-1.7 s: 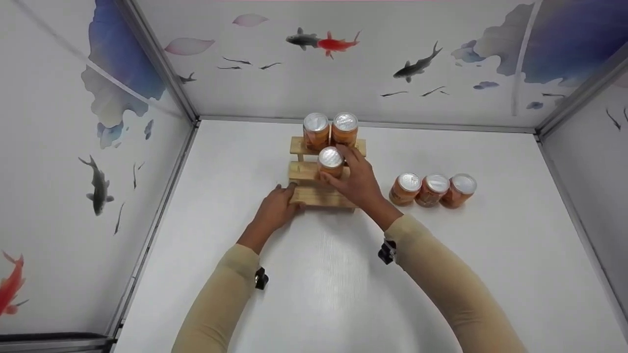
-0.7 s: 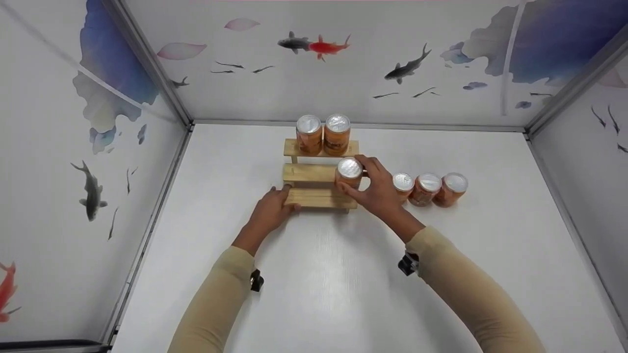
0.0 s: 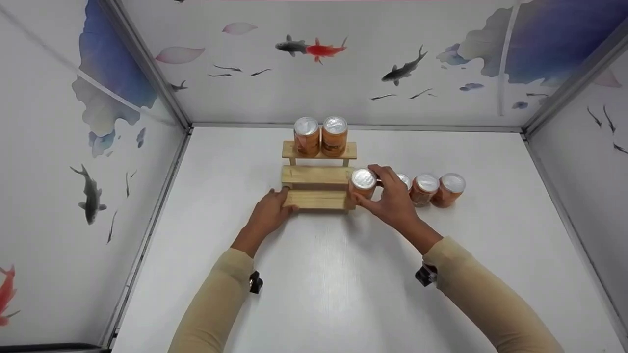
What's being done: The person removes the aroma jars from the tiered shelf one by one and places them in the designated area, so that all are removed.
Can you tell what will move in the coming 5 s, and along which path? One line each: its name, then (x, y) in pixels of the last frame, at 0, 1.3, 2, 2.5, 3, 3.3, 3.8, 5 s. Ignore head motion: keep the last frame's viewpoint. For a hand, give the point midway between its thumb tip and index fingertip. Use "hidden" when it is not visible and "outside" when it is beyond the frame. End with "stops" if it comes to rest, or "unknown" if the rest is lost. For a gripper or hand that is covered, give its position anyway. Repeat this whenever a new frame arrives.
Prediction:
orange can with silver lid: (362, 185) (388, 212) (396, 212) stops
right hand: (364, 183) (390, 209) (398, 210) (402, 211) (402, 209) (402, 209) (402, 209) (385, 177)

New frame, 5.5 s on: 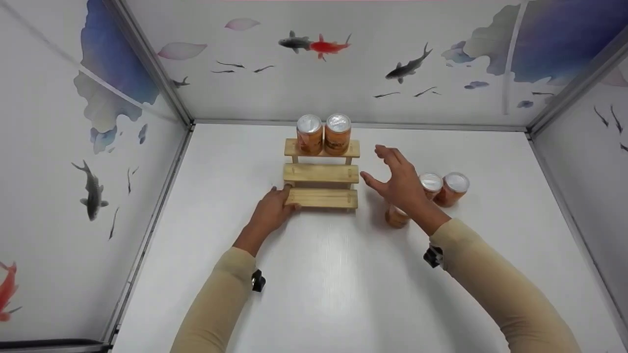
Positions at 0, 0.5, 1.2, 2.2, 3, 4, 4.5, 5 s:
orange can with silver lid: (338, 133) (338, 133) (338, 133) (336, 132) (345, 135) (370, 151) (387, 161) (404, 169)
right hand: (372, 162) (360, 150) (345, 138) (339, 130) (348, 133) (374, 149) (391, 160) (409, 168)

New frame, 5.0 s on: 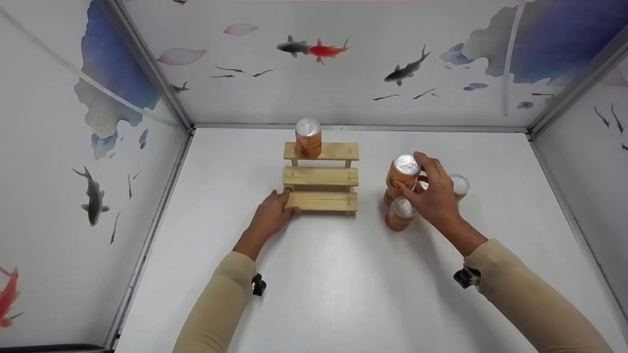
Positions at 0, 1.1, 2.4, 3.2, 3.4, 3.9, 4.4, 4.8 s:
orange can with silver lid: (403, 172) (431, 190) (435, 207) (431, 212) stops
right hand: (409, 170) (434, 190) (438, 205) (434, 208) (433, 209) (434, 208) (433, 207) (438, 202)

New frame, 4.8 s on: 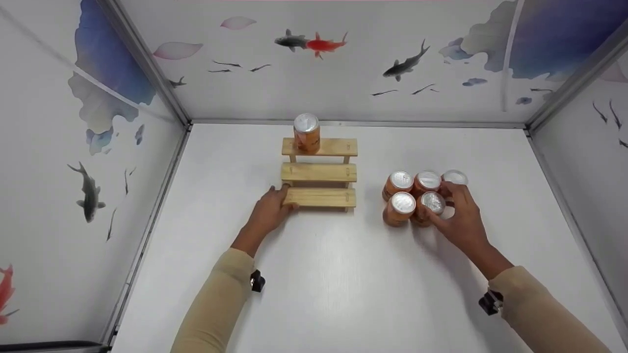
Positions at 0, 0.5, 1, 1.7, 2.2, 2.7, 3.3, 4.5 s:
right hand: (436, 198) (427, 184) (403, 173) (361, 159) (338, 149) (324, 143) (313, 133) (316, 132)

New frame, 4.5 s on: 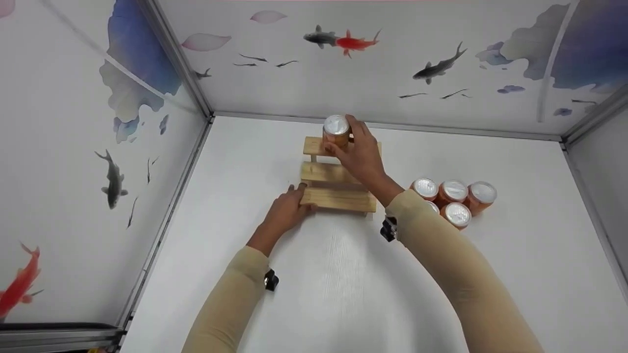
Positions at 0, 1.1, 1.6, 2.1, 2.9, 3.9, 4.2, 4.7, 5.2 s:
orange can with silver lid: (336, 133) (370, 140) (390, 146) (410, 157) (435, 170) (456, 186) (463, 191) (478, 198) (491, 204)
right hand: (340, 133) (374, 138) (394, 145) (415, 155) (441, 169) (462, 184) (470, 189) (484, 197) (496, 203)

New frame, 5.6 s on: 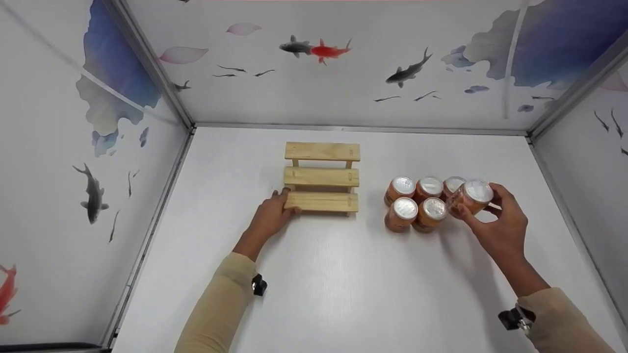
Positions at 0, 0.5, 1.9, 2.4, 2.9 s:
orange can with silver lid: (471, 198) (469, 203) (459, 215) stops
right hand: (475, 197) (475, 202) (459, 214) stops

